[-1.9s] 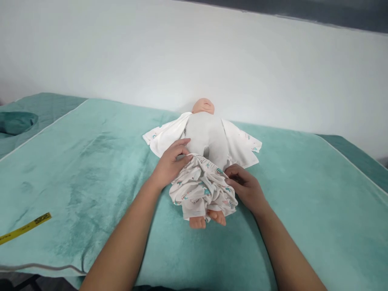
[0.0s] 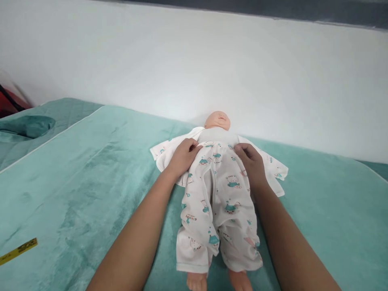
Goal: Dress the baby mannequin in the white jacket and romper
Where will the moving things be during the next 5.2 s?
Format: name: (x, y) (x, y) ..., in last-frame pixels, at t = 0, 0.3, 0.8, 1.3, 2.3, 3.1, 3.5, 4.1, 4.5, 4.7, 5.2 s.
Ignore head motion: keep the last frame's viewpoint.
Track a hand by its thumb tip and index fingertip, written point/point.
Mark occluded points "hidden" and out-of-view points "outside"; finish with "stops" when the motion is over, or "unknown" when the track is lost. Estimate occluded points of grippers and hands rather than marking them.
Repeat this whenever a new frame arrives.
baby mannequin: (216, 134) (218, 135) (220, 130) (219, 130) (219, 130) (219, 134) (219, 136) (218, 130) (217, 129) (217, 126) (218, 122)
left hand: (201, 147)/(198, 152) (195, 159)/(194, 161) (193, 171)/(199, 158) (197, 169)/(201, 162) (199, 161)/(193, 159) (196, 157)/(195, 154) (199, 153)/(196, 154) (195, 140)/(192, 142) (202, 141)/(202, 143) (201, 140)/(202, 142) (200, 128)/(198, 131)
right hand: (236, 148)/(236, 151) (239, 154)/(241, 163) (243, 173)/(239, 165) (243, 172)/(239, 162) (241, 163)/(248, 166) (238, 165)/(244, 163) unknown

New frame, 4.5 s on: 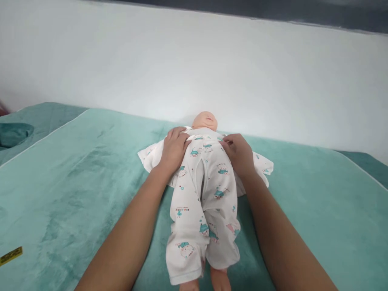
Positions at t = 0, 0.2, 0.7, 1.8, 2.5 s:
white printed romper pants: (204, 200) (205, 198) (205, 193) (204, 189) (214, 193)
left hand: (191, 141)/(191, 143) (191, 139)/(191, 141) (189, 128)/(188, 131) (182, 151)/(188, 148) (191, 160)/(191, 155)
right hand: (221, 143)/(224, 146) (213, 140)/(218, 143) (218, 129)/(224, 132) (229, 147)/(228, 145) (228, 164)/(223, 158)

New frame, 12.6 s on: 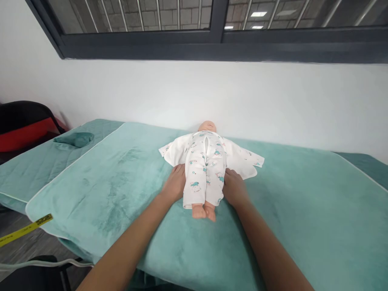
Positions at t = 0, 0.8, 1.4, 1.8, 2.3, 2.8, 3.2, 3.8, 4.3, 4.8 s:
white baby jacket: (234, 156) (234, 156) (231, 161) (231, 159) (213, 148) (209, 148) (207, 147) (207, 151) (207, 153) (206, 157)
left hand: (192, 181)/(195, 170) (188, 173)/(188, 173) (166, 163)/(165, 158) (170, 160)/(164, 156) (169, 161)/(167, 156) (166, 159)/(167, 156) (203, 162)/(210, 161) (198, 134)/(201, 134) (204, 131)/(208, 132) (201, 133)/(208, 131)
right hand: (222, 180)/(219, 182) (227, 182)/(221, 185) (251, 174)/(252, 168) (242, 171)/(245, 170) (214, 160)/(220, 159) (214, 148)/(215, 156) (221, 146)/(221, 154) (220, 145)/(219, 151) (216, 144)/(216, 147) (209, 135)/(210, 139)

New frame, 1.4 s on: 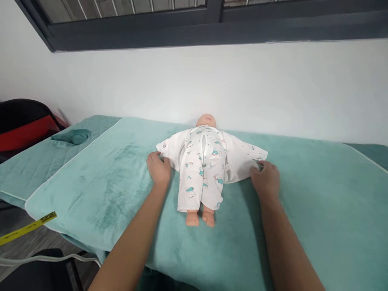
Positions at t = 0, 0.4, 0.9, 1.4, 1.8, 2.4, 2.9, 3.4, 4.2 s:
white baby jacket: (232, 155) (231, 154) (211, 142) (207, 143) (205, 141) (206, 146) (206, 148) (205, 152) (206, 152)
left hand: (164, 159)/(162, 154) (167, 156)/(162, 152) (166, 157)/(164, 152) (163, 155)/(164, 152) (200, 157)/(208, 157) (195, 127)/(199, 128) (203, 125)/(207, 125) stops
right hand: (253, 168)/(254, 163) (243, 166)/(247, 165) (212, 155)/(218, 155) (212, 143)/(213, 151) (220, 140)/(220, 149) (218, 138)/(218, 145) (215, 137)/(214, 141) (208, 129)/(209, 133) (210, 122)/(209, 125)

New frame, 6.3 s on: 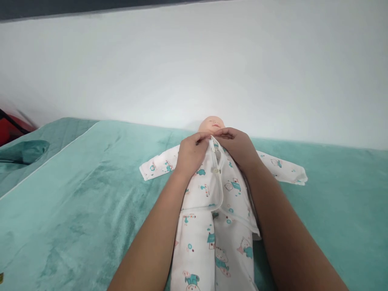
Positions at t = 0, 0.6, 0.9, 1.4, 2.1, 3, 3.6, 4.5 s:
left hand: (207, 141)/(214, 136) (204, 143)/(215, 141) (203, 143)/(213, 144) (214, 139)/(212, 134) (212, 139)/(216, 139) (216, 141)/(214, 143) (214, 142)/(211, 147) (212, 137)/(209, 140)

